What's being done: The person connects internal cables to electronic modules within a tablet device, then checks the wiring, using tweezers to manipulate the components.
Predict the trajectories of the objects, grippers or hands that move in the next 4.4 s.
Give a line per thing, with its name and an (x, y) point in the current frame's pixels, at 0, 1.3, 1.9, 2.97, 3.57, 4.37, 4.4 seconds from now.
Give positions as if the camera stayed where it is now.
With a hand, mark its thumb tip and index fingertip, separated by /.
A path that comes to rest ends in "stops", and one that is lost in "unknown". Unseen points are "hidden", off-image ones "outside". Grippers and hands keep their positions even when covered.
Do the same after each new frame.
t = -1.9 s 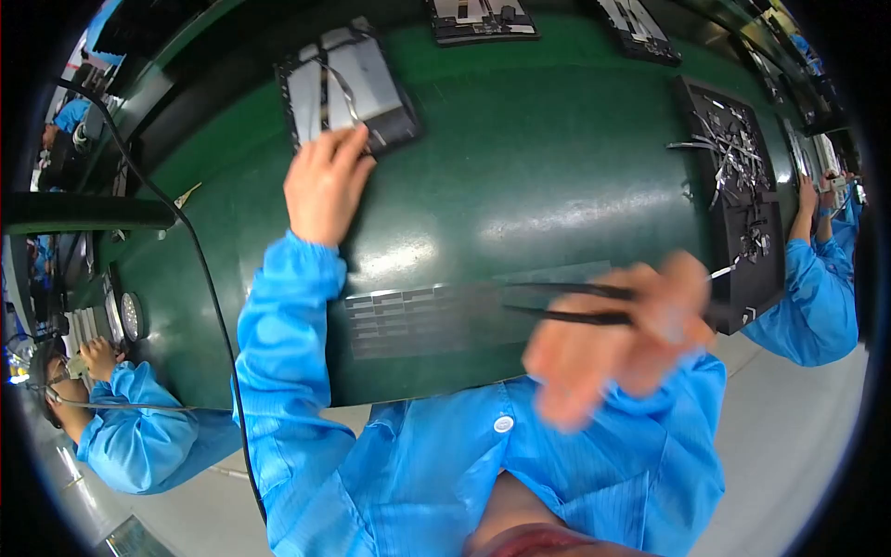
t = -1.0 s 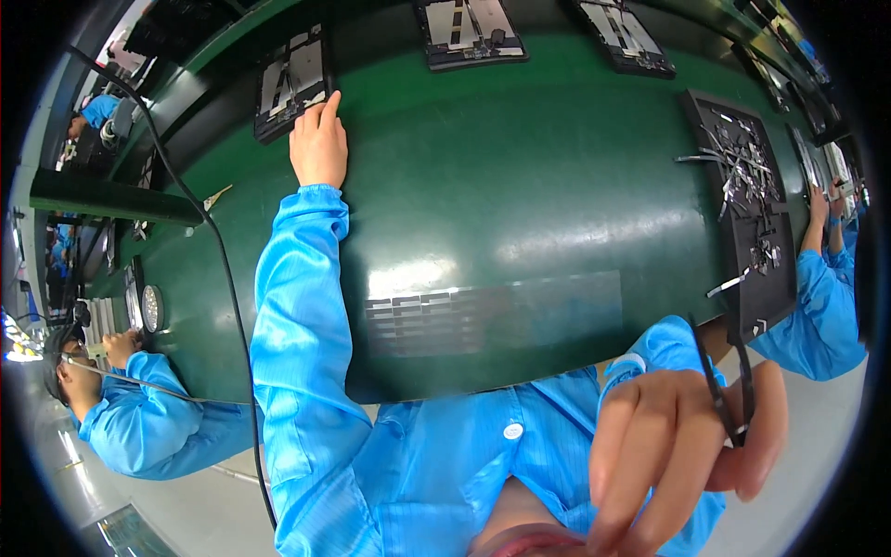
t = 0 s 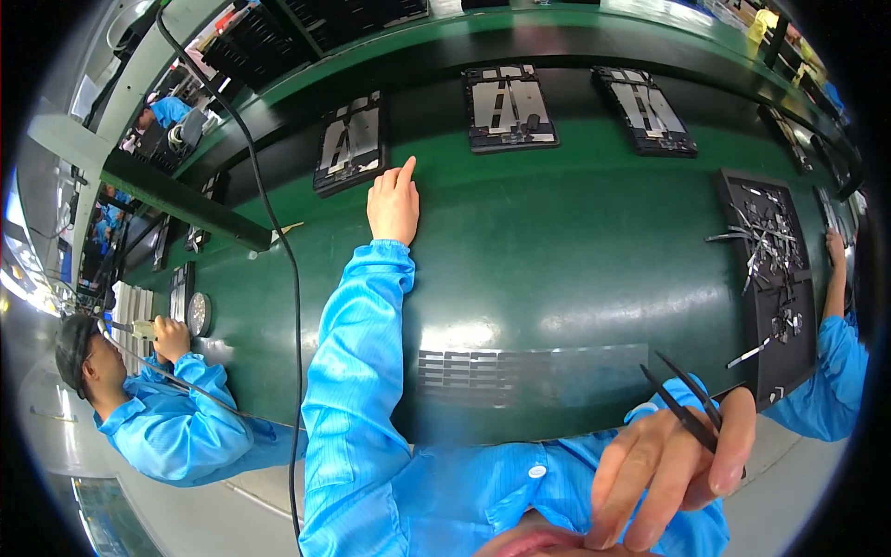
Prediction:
black tweezers: (691, 407) (581, 154) (628, 307) (554, 308) (556, 318) stops
opened tablet with silver interior: (508, 107) (504, 134) (546, 257) stops
left hand: (411, 184)/(412, 160) (452, 159)/(440, 148) (500, 348)/(493, 294) (515, 334)/(512, 318) (513, 348)/(510, 337) (488, 359)/(514, 336) (488, 358)/(515, 335)
right hand: (728, 476)/(715, 486) (553, 150)/(571, 143) (600, 339)/(613, 297) (527, 327)/(533, 308) stops

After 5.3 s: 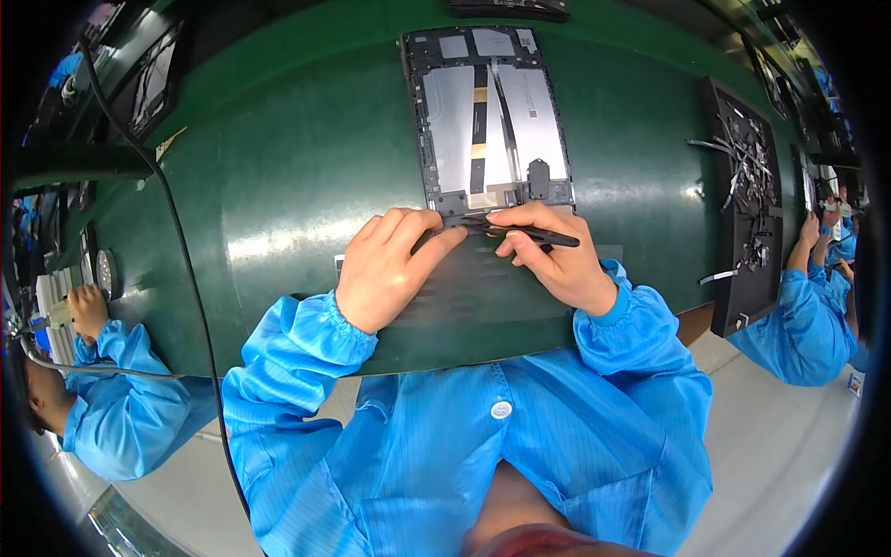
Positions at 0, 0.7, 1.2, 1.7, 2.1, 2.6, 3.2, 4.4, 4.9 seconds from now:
black tweezers: (526, 231) (555, 216) (529, 242) (551, 232) (540, 247) (566, 209) (499, 170) (494, 171) (509, 167)
left hand: (429, 259)/(457, 228) (431, 262)/(461, 232) (428, 266)/(455, 241) (451, 298)/(478, 280) (453, 304)/(490, 286) (450, 301)/(486, 284) (429, 256)/(443, 242) (430, 255)/(443, 238) (424, 265)/(460, 239)
right hand: (510, 233)/(493, 216) (538, 213)/(525, 205) (510, 248)/(494, 232) (530, 243)/(515, 233) (515, 258)/(522, 247) (541, 209)/(543, 205) (475, 175)/(483, 177) (474, 173)/(479, 178) (483, 173)/(493, 179)

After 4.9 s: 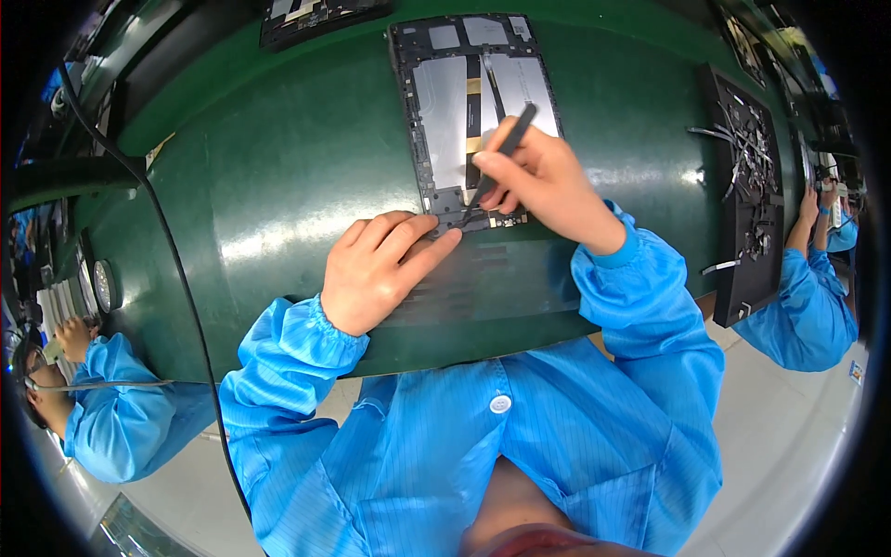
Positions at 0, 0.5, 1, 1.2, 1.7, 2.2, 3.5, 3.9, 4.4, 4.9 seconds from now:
black tweezers: (501, 157) (529, 166) (525, 168) (525, 167) (527, 166) (532, 162) (553, 115) (591, 105) (607, 195) (493, 163)
opened tablet with silver interior: (323, 17) (323, 17) (323, 17) (323, 17) (323, 17) (323, 17) (258, 4) (443, 100) (483, 127) (486, 114)
left hand: (415, 262)/(452, 234) (414, 257)/(451, 235) (416, 256)/(460, 230) (415, 257)/(461, 228) (423, 255)/(463, 228) (441, 251)/(460, 221) (207, 39)/(210, 44) (341, 125)/(343, 115) (417, 246)/(402, 179) (439, 227)/(441, 210)
right hand: (474, 164)/(485, 170) (506, 172)/(511, 172) (502, 171)/(511, 173) (501, 171)/(509, 173) (502, 168)/(513, 173) (511, 158)/(518, 161) (532, 106)/(514, 92) (577, 87)/(569, 70) (559, 237)/(581, 160) (489, 217)/(475, 178)

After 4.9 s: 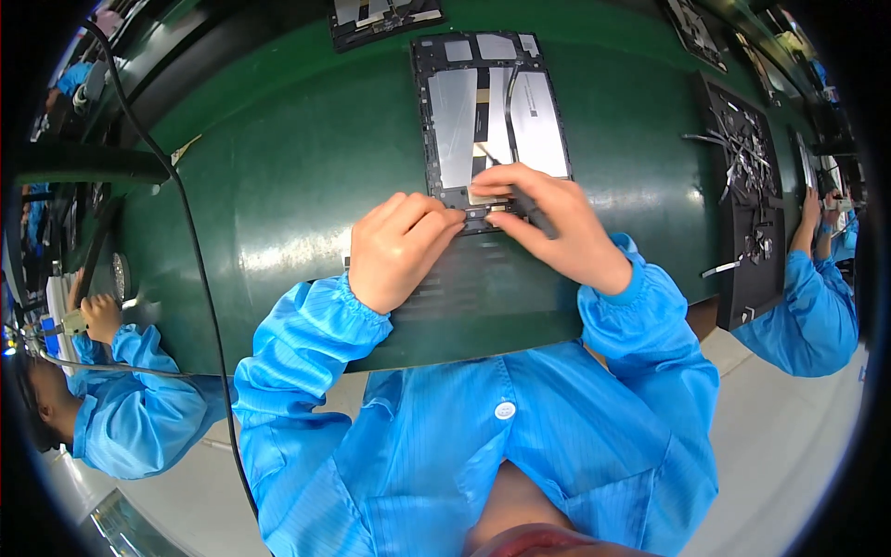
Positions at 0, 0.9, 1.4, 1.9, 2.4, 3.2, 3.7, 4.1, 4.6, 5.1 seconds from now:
black tweezers: (498, 170) (501, 197) (495, 196) (496, 202) (490, 185) (548, 218) (524, 236) (545, 219) (540, 244) (547, 232)
left hand: (451, 228)/(453, 212) (450, 237)/(448, 219) (445, 240)/(448, 226) (419, 255)/(454, 232) (429, 259)/(462, 228) (423, 260)/(463, 232) (426, 260)/(454, 234) (439, 278)/(465, 256) (464, 311)/(492, 287) (465, 310)/(493, 288)
right hand: (495, 218)/(482, 183) (477, 223)/(466, 193) (475, 222)/(459, 191) (477, 225)/(458, 192) (493, 226)/(477, 197) (523, 219)/(508, 210) (501, 240)/(483, 222) (514, 226)/(495, 214) (517, 256)/(525, 245) (526, 238)/(529, 237)

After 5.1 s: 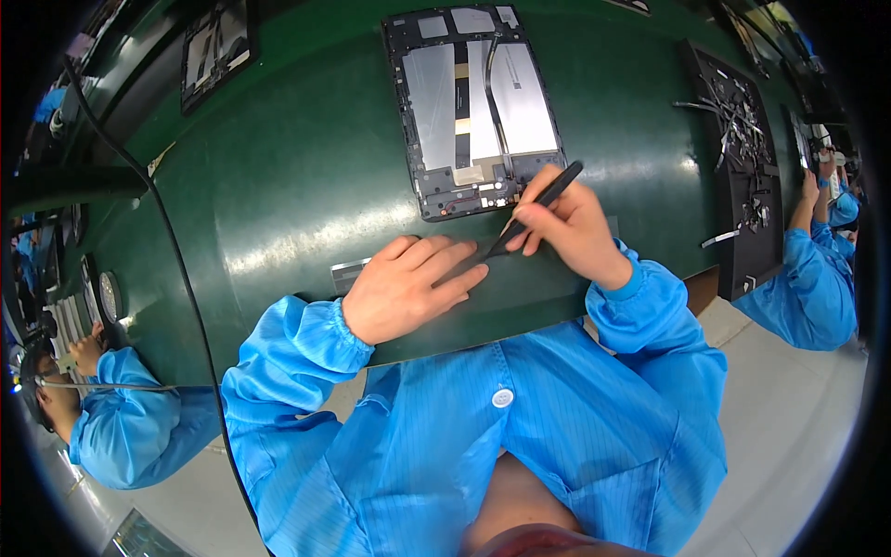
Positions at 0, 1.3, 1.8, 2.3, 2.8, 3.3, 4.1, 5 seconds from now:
black tweezers: (536, 205) (477, 137) (477, 139) (477, 137) (486, 137) (445, 148) (494, 140) (516, 145)
left hand: (454, 295)/(483, 269) (414, 231)/(427, 215) unknown
right hand: (514, 212)/(517, 211) (451, 144)/(460, 148) (450, 145)/(459, 150) (451, 143)/(459, 146) (453, 147)/(459, 148) (429, 148)/(447, 156) (466, 148)/(485, 147) (489, 159)/(498, 154)

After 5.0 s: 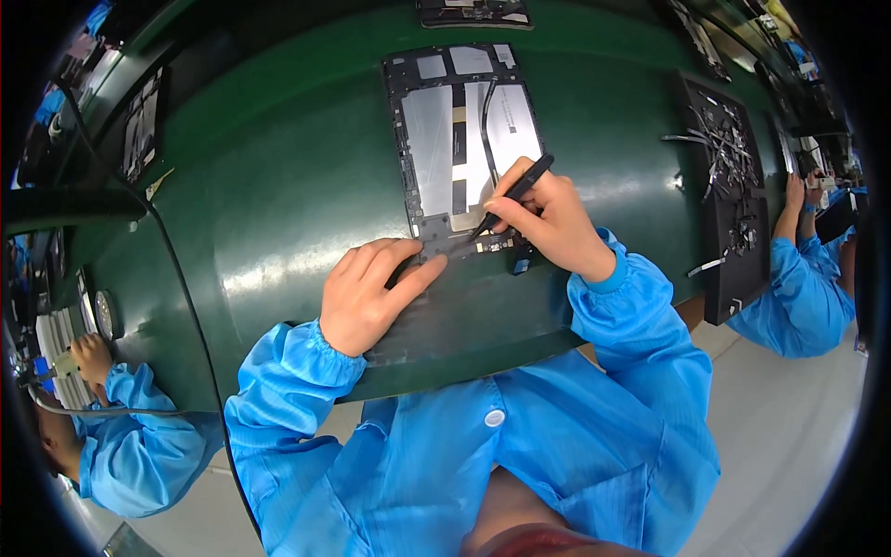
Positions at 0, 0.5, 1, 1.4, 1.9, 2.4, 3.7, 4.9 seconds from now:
black tweezers: (514, 192) (513, 196) (513, 193) (516, 190) (518, 164) (569, 140) (410, 20) (559, 192)
opened tablet with silver interior: (465, 145) (465, 145) (465, 145) (465, 145) (461, 148) (388, 108) (219, 53) (219, 53)
opened tablet with silver interior: (473, 11) (473, 11) (473, 11) (473, 11) (473, 11) (473, 11) (354, 3) (448, 146)
left hand: (408, 286)/(437, 259) (407, 284)/(445, 257) (405, 284)/(446, 254) (410, 279)/(454, 250) (396, 247)/(382, 190) (289, 203)/(280, 165) (313, 43)/(288, 37) (412, 263)/(396, 194)
right hand: (488, 206)/(496, 199) (490, 202)/(500, 203) (487, 202)/(499, 204) (488, 198)/(500, 198) (518, 148)/(513, 154) (554, 129)/(533, 122) (413, 27)/(422, 11) (532, 238)/(542, 171)

